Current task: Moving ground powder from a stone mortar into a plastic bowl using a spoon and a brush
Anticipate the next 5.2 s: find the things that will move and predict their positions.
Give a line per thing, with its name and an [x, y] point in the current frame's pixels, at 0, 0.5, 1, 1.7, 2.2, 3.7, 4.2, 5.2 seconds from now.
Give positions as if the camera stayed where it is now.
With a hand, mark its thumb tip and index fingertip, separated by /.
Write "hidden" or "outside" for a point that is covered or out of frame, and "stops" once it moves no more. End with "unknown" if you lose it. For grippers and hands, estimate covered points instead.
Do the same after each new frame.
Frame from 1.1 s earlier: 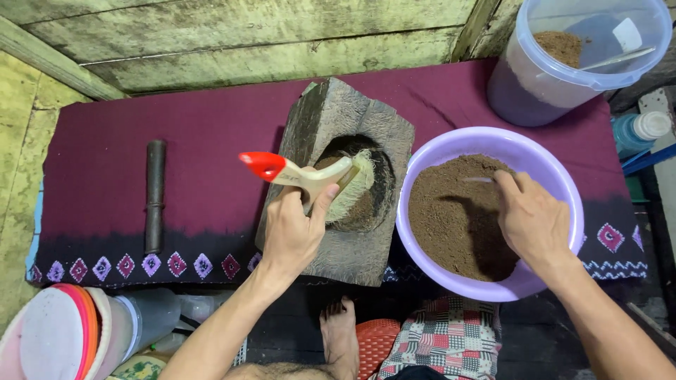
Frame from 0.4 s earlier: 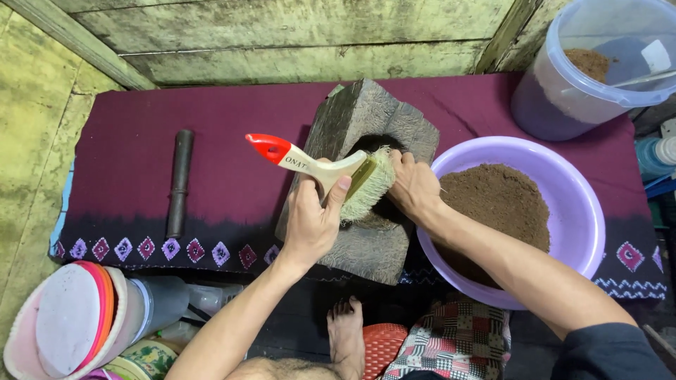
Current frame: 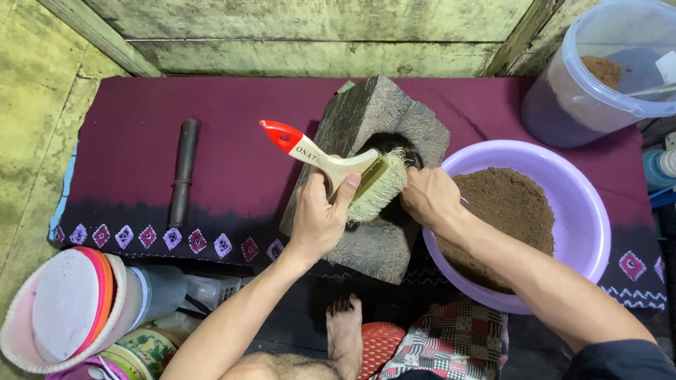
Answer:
paintbrush with red-tipped handle: [340, 170] [339, 168] [329, 167] [332, 166] [299, 152] [289, 183] [286, 191] [326, 202]
metal spoon: [456, 197] [465, 199] [476, 201] [475, 210] [399, 246] [415, 280] [424, 282] [407, 293]
gray block-shaped stone mortar: [368, 182] [368, 182] [368, 182] [368, 182] [373, 184] [360, 192] [360, 190] [353, 183]
left hand: [360, 177]/[347, 163] [355, 174]/[344, 167] [347, 172]/[339, 159] [344, 164]/[340, 148] [303, 146]/[308, 135] [285, 170]/[303, 172] [278, 179]/[295, 178] [337, 194]/[325, 212]
right hand: [421, 197]/[426, 198] [396, 172]/[392, 152] [422, 192]/[413, 192] [412, 199]/[412, 196] [403, 253]/[407, 242] [394, 281]/[404, 253] [399, 280]/[409, 252] [382, 288]/[385, 286]

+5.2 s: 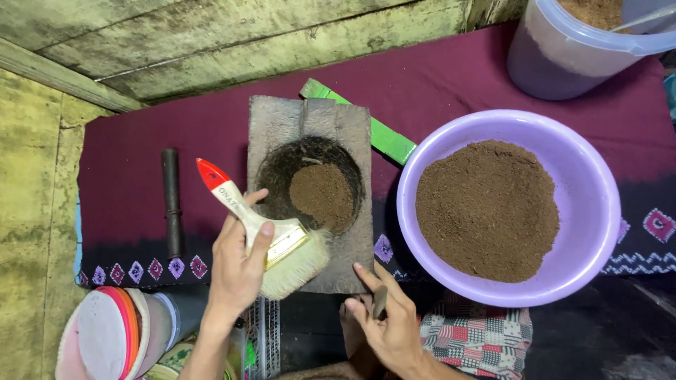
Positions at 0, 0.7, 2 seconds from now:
paintbrush with red-tipped handle: [264, 232] [223, 227] [292, 261]
metal spoon: [379, 302] [592, 282] [523, 266]
gray block-shaped stone mortar: [311, 193] [271, 201] [243, 226]
purple plastic bowl: [508, 208] [507, 211] [542, 220]
left hand: [269, 224]/[269, 240] [223, 218]/[230, 209] [296, 264]/[314, 242]
right hand: [351, 302]/[358, 297] [549, 270]/[571, 255] [454, 250]/[453, 242]

